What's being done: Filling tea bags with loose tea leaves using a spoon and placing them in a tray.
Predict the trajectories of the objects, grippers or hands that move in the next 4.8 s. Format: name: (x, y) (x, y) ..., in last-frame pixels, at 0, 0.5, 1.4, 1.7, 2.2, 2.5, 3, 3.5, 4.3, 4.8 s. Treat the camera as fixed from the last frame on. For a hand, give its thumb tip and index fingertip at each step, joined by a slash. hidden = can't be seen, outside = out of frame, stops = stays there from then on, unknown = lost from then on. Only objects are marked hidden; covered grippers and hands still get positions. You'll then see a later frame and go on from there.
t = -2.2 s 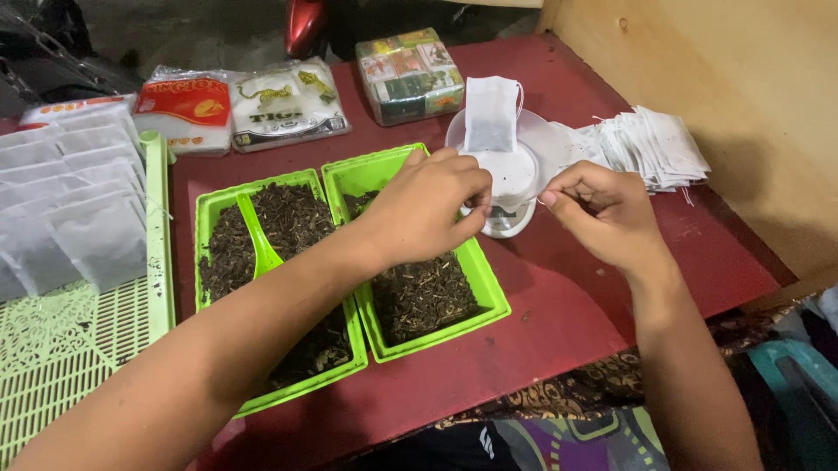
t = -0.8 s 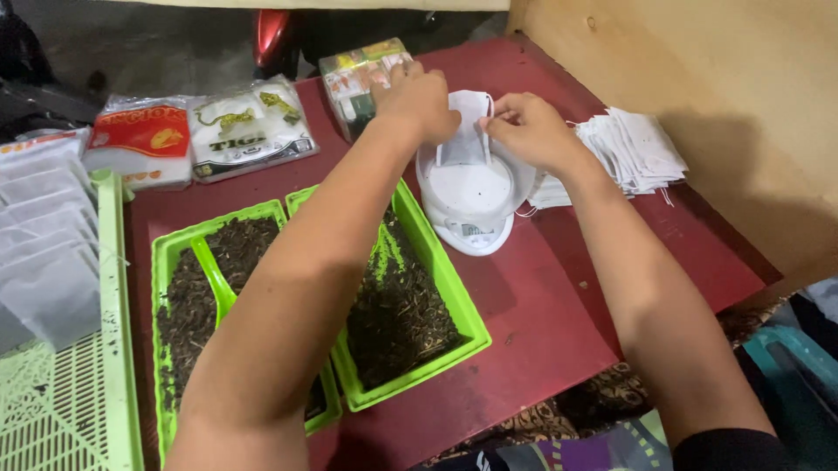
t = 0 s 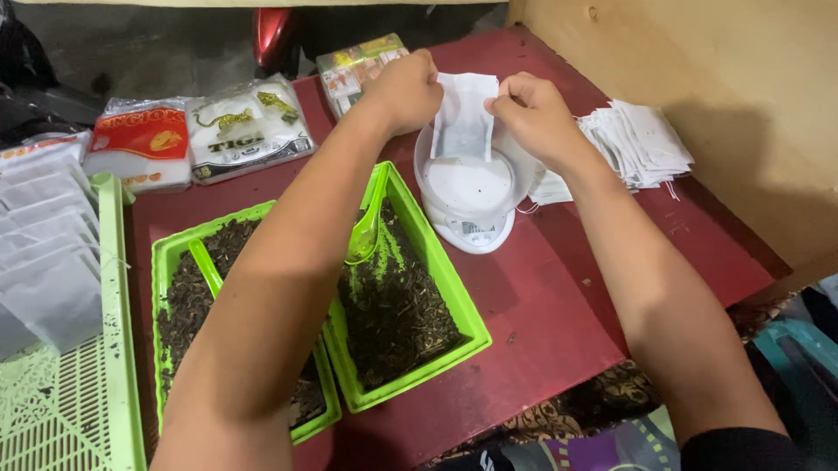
filled white tea bag: (465, 118) (466, 123) (473, 122) (473, 122) (473, 122) (473, 122) (482, 122) (504, 102) (431, 155) (349, 197)
left hand: (426, 85)/(429, 87) (431, 99)/(437, 100) (453, 146)/(445, 154) (443, 142)/(438, 155) (438, 101)/(435, 109) (464, 111)/(451, 72) (456, 107)/(465, 72) (454, 99)/(494, 75) (402, 163)/(386, 163) (344, 188)/(327, 194)
right hand: (489, 101)/(514, 115) (494, 106)/(496, 109) (499, 105)/(512, 125) (507, 101)/(517, 120) (506, 97)/(515, 112) (506, 110)/(497, 111) (486, 114)/(500, 87) (503, 94)/(517, 99) (450, 131)/(464, 139) (386, 190)/(381, 173)

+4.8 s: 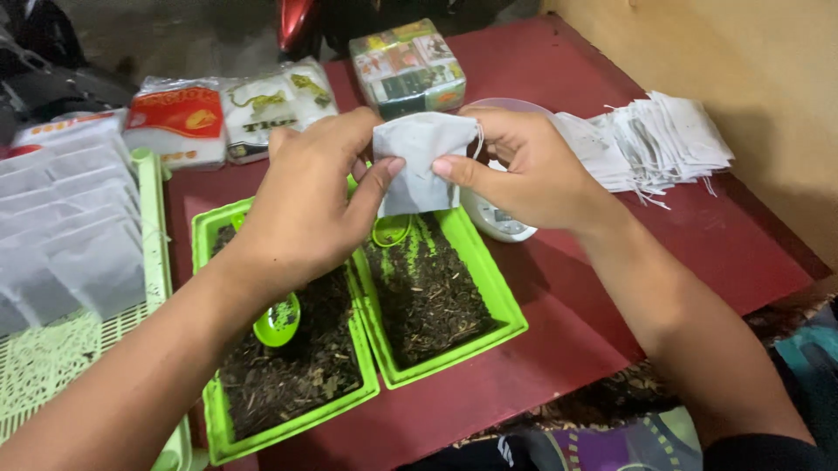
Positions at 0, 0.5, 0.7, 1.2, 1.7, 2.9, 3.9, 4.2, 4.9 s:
filled white tea bag: (422, 162) (286, 205) (160, 214) outside outside outside (13, 300) (31, 296) (22, 300)
left hand: (394, 163)/(377, 168) (309, 208)/(312, 184) (194, 214)/(184, 216) outside outside (22, 319)/(15, 326) (30, 338)/(25, 332) (34, 331)/(29, 335) (6, 302)/outside
right hand: (436, 166)/(431, 150) (328, 190)/(321, 180) (216, 210)/(195, 172) outside outside (32, 302)/(29, 251) (40, 280)/(61, 268) (43, 277)/(75, 266) (58, 269)/(64, 244)

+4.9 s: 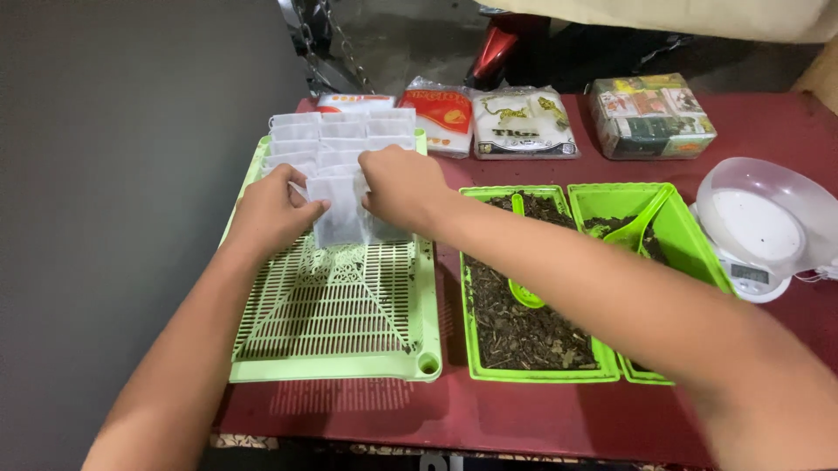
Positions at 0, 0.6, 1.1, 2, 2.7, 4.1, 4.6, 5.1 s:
left hand: (325, 209)/(307, 191) (371, 189)/(359, 176) (594, 216)/(587, 202) (666, 242)/(671, 231) outside outside outside outside
right hand: (370, 197)/(378, 181) (505, 188)/(506, 188) (632, 220)/(631, 207) (700, 247)/(707, 246) outside outside outside outside

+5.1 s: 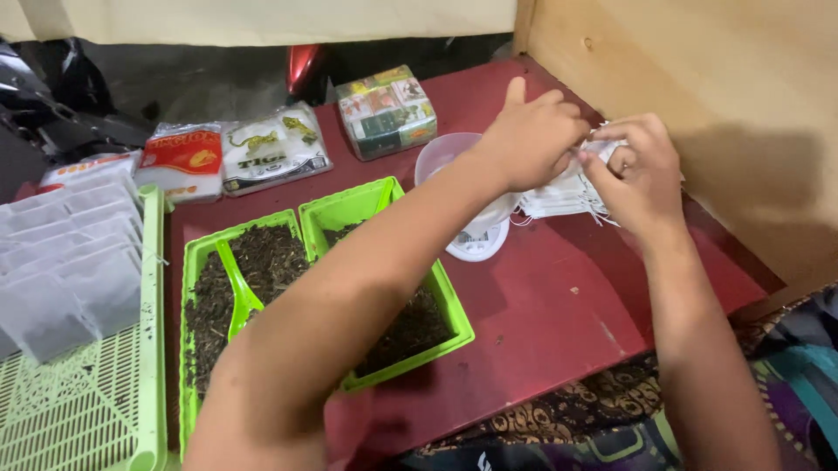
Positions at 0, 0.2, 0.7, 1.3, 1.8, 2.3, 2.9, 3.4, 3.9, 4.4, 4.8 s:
empty white tea bag: (600, 152) (584, 156) (571, 163) (577, 155) (577, 167) (523, 155) (318, 218) (219, 270) (244, 271) (221, 280) (218, 278)
left hand: (571, 156)/(574, 144) (562, 147)/(561, 146) (548, 154)/(549, 145) (557, 124)/(542, 139) (552, 140)/(549, 141) (504, 134)/(486, 135) (295, 208)/(282, 196) (200, 253)/(183, 249) (230, 257)/(230, 255) (242, 270)/(213, 262) (252, 266)/(220, 262)
right hand: (585, 154)/(593, 145) (569, 163)/(582, 142) (576, 162)/(579, 156) (610, 138)/(609, 132) (604, 145)/(607, 133) (536, 138)/(541, 108) (320, 192)/(310, 161) (225, 249)/(204, 227) (256, 252)/(251, 249) (236, 272)/(218, 255) (233, 287)/(235, 271)

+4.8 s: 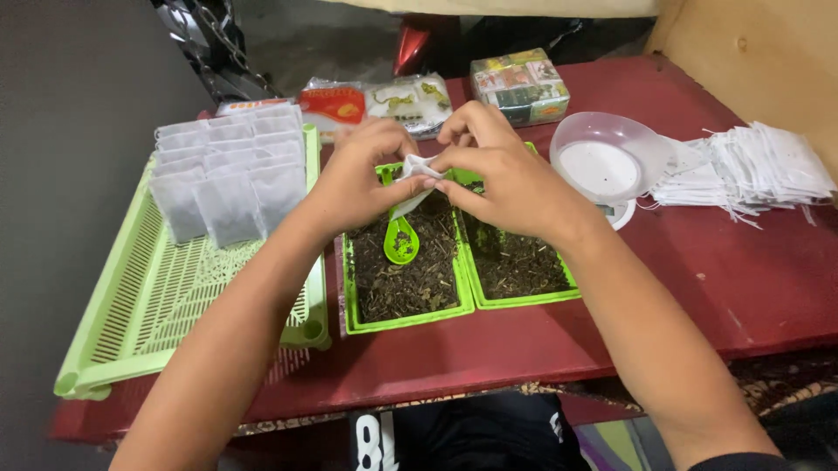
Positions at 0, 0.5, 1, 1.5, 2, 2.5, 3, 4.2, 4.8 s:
empty white tea bag: (414, 183) (435, 155) (420, 152) (421, 159) (420, 164) (428, 168) (432, 175) (432, 176) (427, 168)
green plastic spoon: (493, 202) (493, 202) (493, 202) (493, 202) (493, 202) (493, 202) (501, 190) (511, 196) (508, 228)
left hand: (434, 182)/(411, 173) (475, 204)/(464, 100) (444, 182)/(443, 129) (438, 183)/(437, 136) (441, 192)/(437, 143) (446, 193)/(442, 153) (446, 207)/(447, 155) (446, 206)/(448, 154) (444, 198)/(445, 151)
right hand: (433, 189)/(434, 177) (455, 156)/(440, 159) (445, 165)/(420, 153) (444, 181)/(423, 168) (452, 188)/(423, 153) (477, 145)/(463, 148) (523, 167)/(502, 172) (541, 188)/(517, 179) (540, 214)/(511, 213)

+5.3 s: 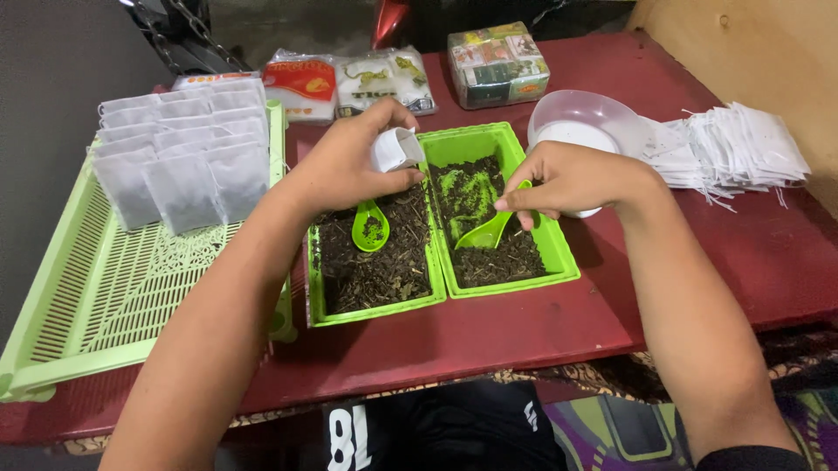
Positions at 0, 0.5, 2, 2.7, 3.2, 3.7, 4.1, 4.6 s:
green plastic spoon: (495, 225) (488, 218) (482, 218) (484, 217) (483, 217) (484, 218) (490, 210) (516, 138)
right hand: (518, 203)/(497, 212) (508, 196)/(486, 201) (486, 196)/(471, 203) (486, 196)/(473, 205) (487, 196)/(469, 201) (483, 198)/(478, 207) (497, 170)/(494, 183) (543, 89)/(539, 105)

